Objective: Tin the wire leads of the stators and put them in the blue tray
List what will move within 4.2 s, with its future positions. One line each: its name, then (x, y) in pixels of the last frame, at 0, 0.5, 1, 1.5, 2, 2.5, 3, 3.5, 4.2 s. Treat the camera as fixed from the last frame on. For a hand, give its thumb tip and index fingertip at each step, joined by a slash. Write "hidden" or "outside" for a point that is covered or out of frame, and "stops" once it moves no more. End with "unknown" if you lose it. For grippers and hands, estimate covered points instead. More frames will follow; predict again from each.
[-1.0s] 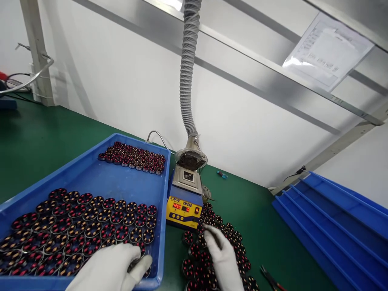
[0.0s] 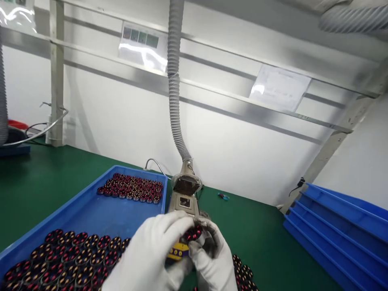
round stator with red coils: (193, 234) (204, 246) (199, 246) (194, 231) (188, 228) (182, 233) (181, 227) (187, 226) (185, 229)
left hand: (173, 252)/(190, 221) (205, 248)/(207, 237) (193, 246)/(198, 237) (187, 229)/(194, 223) (174, 216)/(183, 218) (182, 224)/(188, 226) (175, 218)/(181, 222) (169, 214)/(176, 213) (174, 215)/(178, 218)
right hand: (185, 237)/(192, 220) (214, 234)/(209, 238) (207, 237)/(205, 240) (201, 221)/(195, 213) (194, 226)/(187, 215) (188, 229)/(181, 218) (185, 225)/(183, 217) (195, 223)/(187, 215) (194, 224)/(182, 217)

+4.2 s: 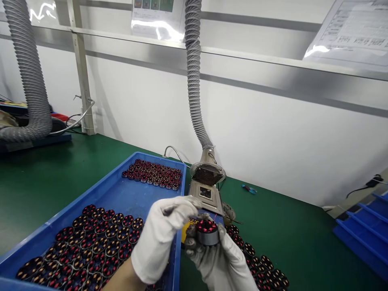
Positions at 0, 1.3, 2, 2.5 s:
round stator with red coils: (207, 231) (198, 234) (203, 232) (201, 232)
left hand: (193, 211)/(199, 215) (208, 216)/(216, 211) (190, 212)/(191, 197) (195, 205)/(199, 195)
right hand: (220, 228)/(204, 215) (200, 239)/(204, 231) (200, 239)/(210, 240) (196, 242)/(206, 239)

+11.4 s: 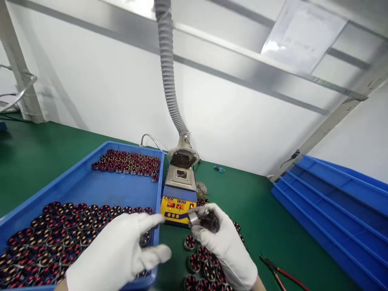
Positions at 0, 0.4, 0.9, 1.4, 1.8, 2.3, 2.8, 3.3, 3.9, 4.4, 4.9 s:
round stator with red coils: (195, 218) (199, 198) (185, 198) (188, 203) (185, 195) (183, 194) (179, 194) (181, 193) (176, 199) (175, 196) (181, 192)
left hand: (161, 241)/(164, 221) (183, 203)/(199, 187) (178, 199)/(189, 186) (191, 208)/(191, 194) (185, 199)/(187, 187) (179, 196)/(188, 187) (171, 187)/(176, 196) (163, 188)/(172, 191) (164, 183)/(166, 188) (163, 190)/(168, 179) (165, 199)/(173, 176)
right hand: (189, 227)/(197, 217) (201, 208)/(203, 190) (190, 203)/(185, 192) (197, 195)/(193, 192) (204, 197)/(210, 185) (185, 192)/(180, 183) (182, 194)/(177, 184) (189, 190)/(180, 183) (185, 198)/(173, 189) (182, 194)/(173, 186) (193, 189)/(181, 184)

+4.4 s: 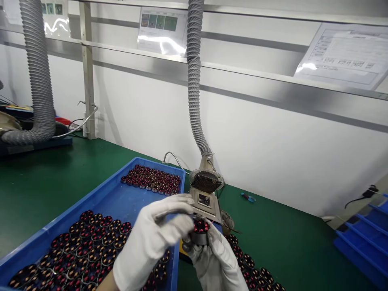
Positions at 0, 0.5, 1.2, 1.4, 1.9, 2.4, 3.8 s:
round stator with red coils: (200, 231) (210, 230) (208, 236) (204, 239) (207, 240) (195, 239) (190, 235)
left hand: (189, 223)/(196, 212) (190, 234)/(201, 207) (189, 240)/(202, 229) (193, 234)/(201, 238) (189, 236)/(203, 241) (200, 212)/(202, 217) (181, 216)/(191, 218)
right hand: (209, 231)/(198, 217) (224, 229)/(209, 219) (221, 234)/(208, 217) (215, 240)/(207, 220) (215, 245)/(204, 220) (196, 238)/(202, 234) (190, 239)/(195, 234)

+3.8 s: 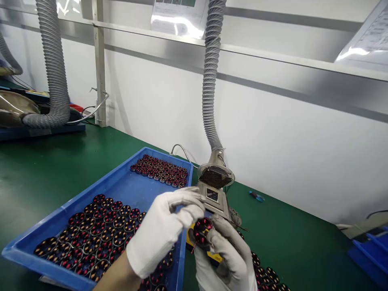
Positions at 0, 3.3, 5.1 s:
round stator with red coils: (204, 232) (245, 233) (238, 184)
right hand: (202, 235)/(212, 232) (260, 254)/(253, 233) (231, 186)/(229, 177)

